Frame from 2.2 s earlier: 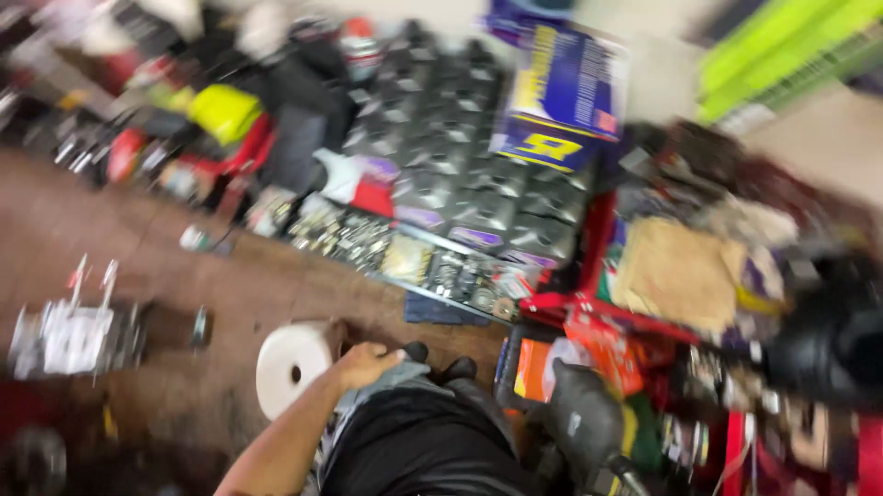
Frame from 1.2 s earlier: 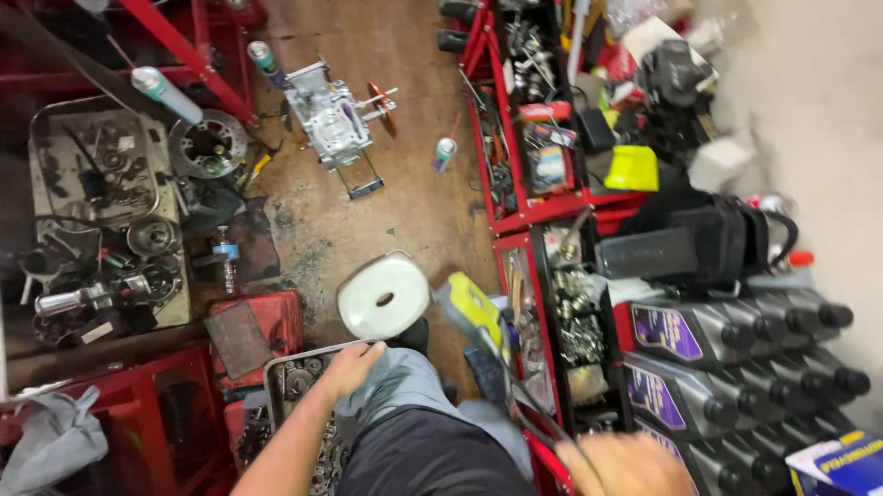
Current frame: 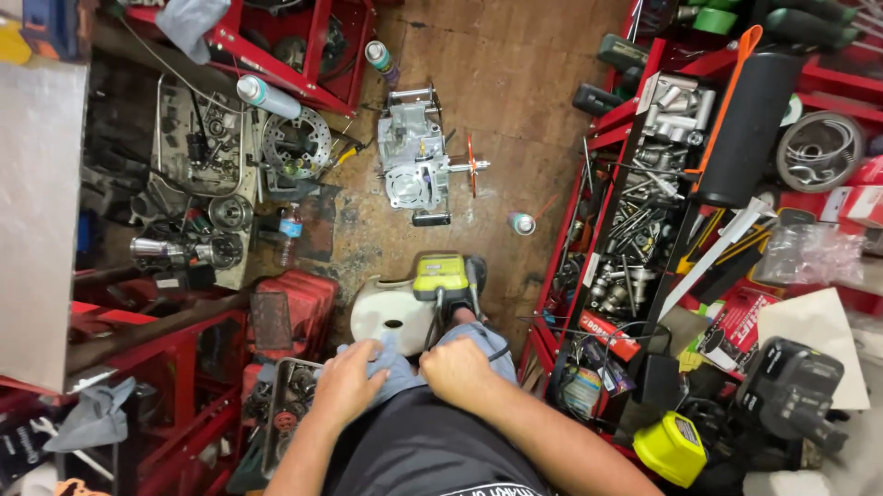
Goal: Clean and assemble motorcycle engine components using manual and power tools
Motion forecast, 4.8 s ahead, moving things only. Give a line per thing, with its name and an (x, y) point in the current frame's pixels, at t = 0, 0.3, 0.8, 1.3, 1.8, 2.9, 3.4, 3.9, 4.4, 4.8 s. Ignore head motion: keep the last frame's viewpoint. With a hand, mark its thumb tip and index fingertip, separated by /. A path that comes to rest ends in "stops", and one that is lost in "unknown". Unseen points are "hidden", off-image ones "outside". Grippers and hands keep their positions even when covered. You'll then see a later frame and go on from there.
green and grey rotary tool with flexible shaft: (441, 277) (463, 252) (463, 236) (449, 198) (452, 191) (484, 236) (489, 260) (451, 291) (406, 268) (396, 248)
blue-grey rag: (379, 365) hidden hidden hidden (405, 238) hidden hidden hidden (299, 184) (278, 161)
black tool battery pack: (792, 390) (792, 390) (792, 390) (792, 390) (792, 390) (792, 390) (792, 390) (792, 390) (779, 386) (801, 416)
left hand: (386, 372)/(380, 349) (424, 337)/(435, 320) (433, 310)/(445, 298) (418, 282)/(429, 279) (424, 252)/(429, 251) (454, 288)/(449, 283) unknown
right hand: (416, 370)/(433, 370) (418, 343)/(421, 344) (438, 303)/(440, 311) (418, 283)/(423, 276) (481, 262)/(494, 247) (446, 276)/(449, 270) (450, 222)/(449, 231) (652, 295)/(680, 269) (730, 382)/(788, 431) (762, 404)/(821, 454)

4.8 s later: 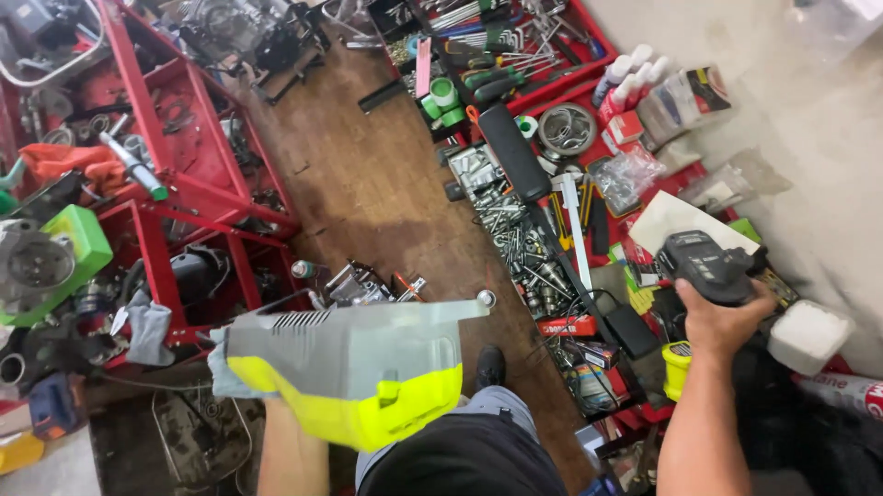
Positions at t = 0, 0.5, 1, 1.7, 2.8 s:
green and grey rotary tool with flexible shaft: (348, 369) (382, 355) (395, 357) (417, 383) (466, 399)
blue-grey rag: (232, 366) (274, 340) (294, 344) (319, 340) (299, 376)
black tool battery pack: (708, 267) (559, 372) (522, 393) (527, 429) (387, 438)
left hand: (219, 343)/(279, 338) (246, 309)/(299, 317) (254, 293)/(297, 308) (301, 286)/(338, 307) (338, 340)/(338, 318)
right hand: (685, 281)/(748, 280) (540, 419)/(578, 336) (494, 438)/(518, 369) outside/(530, 440) (485, 439)/(569, 367)

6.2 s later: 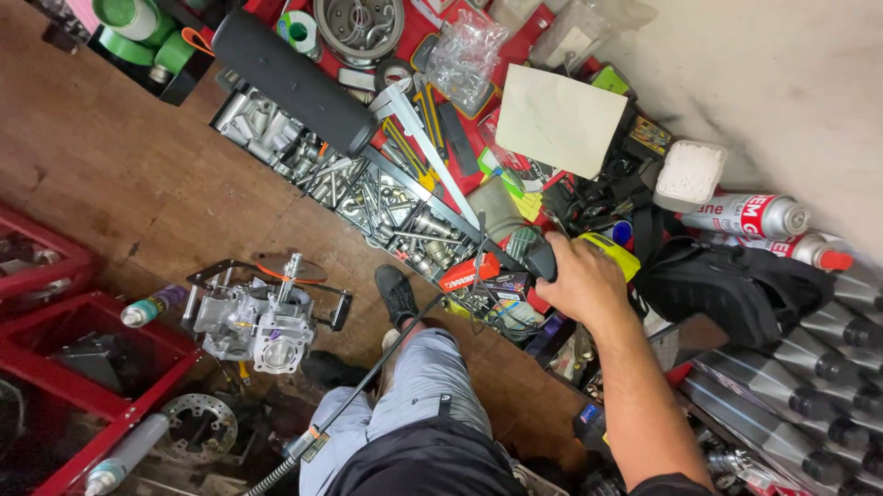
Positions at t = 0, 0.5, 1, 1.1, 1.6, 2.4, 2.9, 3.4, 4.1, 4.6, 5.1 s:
green and grey rotary tool with flexible shaft: hidden hidden outside outside (340, 398) (308, 420) (290, 393) (321, 369) hidden hidden hidden
translucent plastic bit case: (497, 209) (497, 209) (497, 203) (472, 224) outside outside (215, 487) (261, 451) (279, 416) (281, 416) (281, 424)
right hand: (537, 282)/(551, 237) (514, 226)/(525, 200) (472, 220)/(521, 168) (445, 251)/(493, 197) outside outside outside/(187, 488) (291, 450)/(245, 423) (310, 364)/(309, 361) (308, 370)/(311, 377) (311, 433)/(327, 420)

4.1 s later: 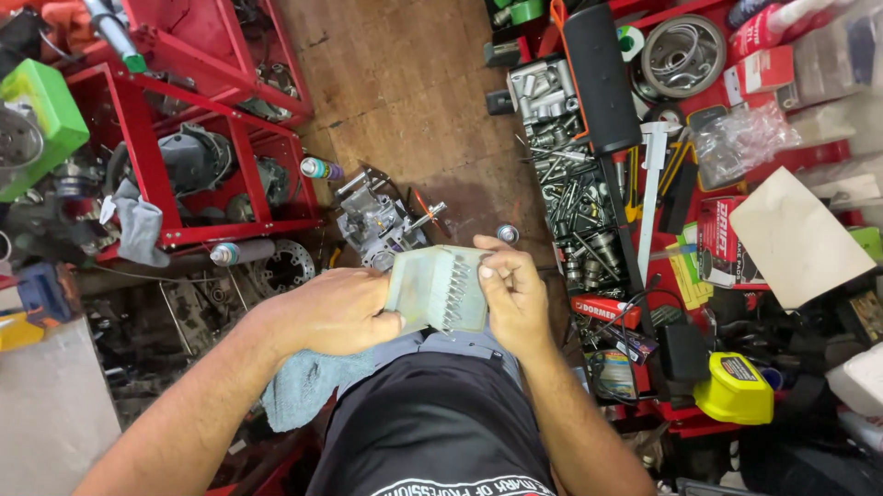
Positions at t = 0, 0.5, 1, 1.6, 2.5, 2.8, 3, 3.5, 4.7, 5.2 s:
green and grey rotary tool with flexible shaft: hidden hidden hidden hidden (383, 312) (381, 299) (397, 300) (383, 249) (346, 258) (380, 297)
blue-grey rag: (310, 383) (301, 388) (293, 399) (305, 391) (269, 295) (262, 268) (278, 255) (269, 246) (382, 253) (380, 318)
translucent plastic bit case: (439, 288) (442, 289) (437, 295) (433, 314) (628, 274) (698, 282) (698, 282) (698, 282) hidden hidden
thin metal rotary bit: hidden hidden hidden (467, 274) (713, 301) (775, 308) (752, 291) (447, 281) (413, 285) (389, 313)
left hand: (399, 319)/(377, 321) (405, 317)/(393, 313) (397, 334)/(384, 317) (399, 315)/(404, 315) (374, 335)/(369, 308) (355, 306)/(356, 299) (358, 308)/(385, 284) (282, 256)/(261, 249) (347, 270)/(355, 254) (379, 312)/(374, 292)
right hand: (486, 270)/(489, 267) (485, 272)/(480, 279) (457, 316)/(468, 317) (492, 283)/(475, 291) (709, 275)/(696, 274) (769, 319)/(755, 315) (743, 309)/(737, 307) (461, 292)/(462, 291) (420, 284)/(422, 282) (399, 317)/(402, 317)

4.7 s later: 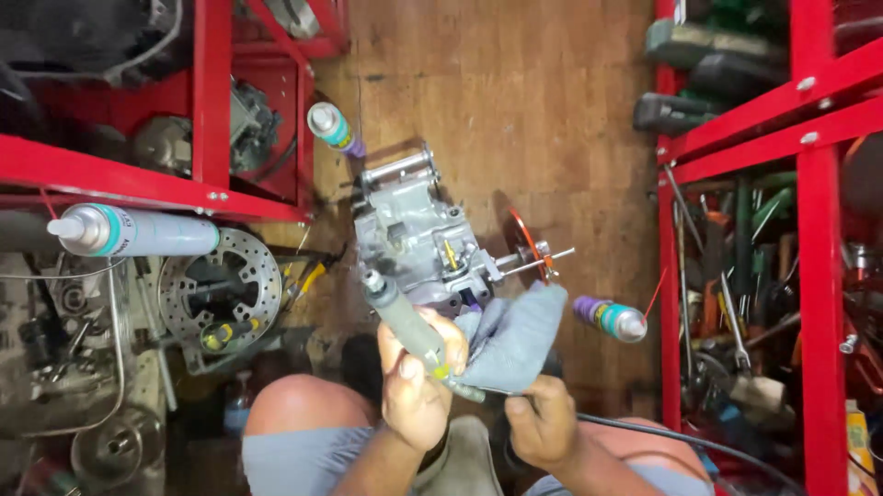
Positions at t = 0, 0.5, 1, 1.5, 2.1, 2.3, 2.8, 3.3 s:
green and grey rotary tool with flexible shaft: (408, 325) (456, 435) outside (469, 480) (472, 488) stops
blue-grey rag: (513, 338) (436, 483) (392, 489) (408, 460) (403, 464) stops
thin metal rotary bit: (494, 393) outside outside outside outside outside outside outside
left hand: (411, 364)/(431, 319) (445, 475)/(439, 416) outside/(454, 483) outside/(463, 455) outside/(464, 467) outside/(463, 470) outside/(463, 470) outside/(462, 467)
right hand: (516, 399)/(510, 390) outside outside outside outside outside outside outside

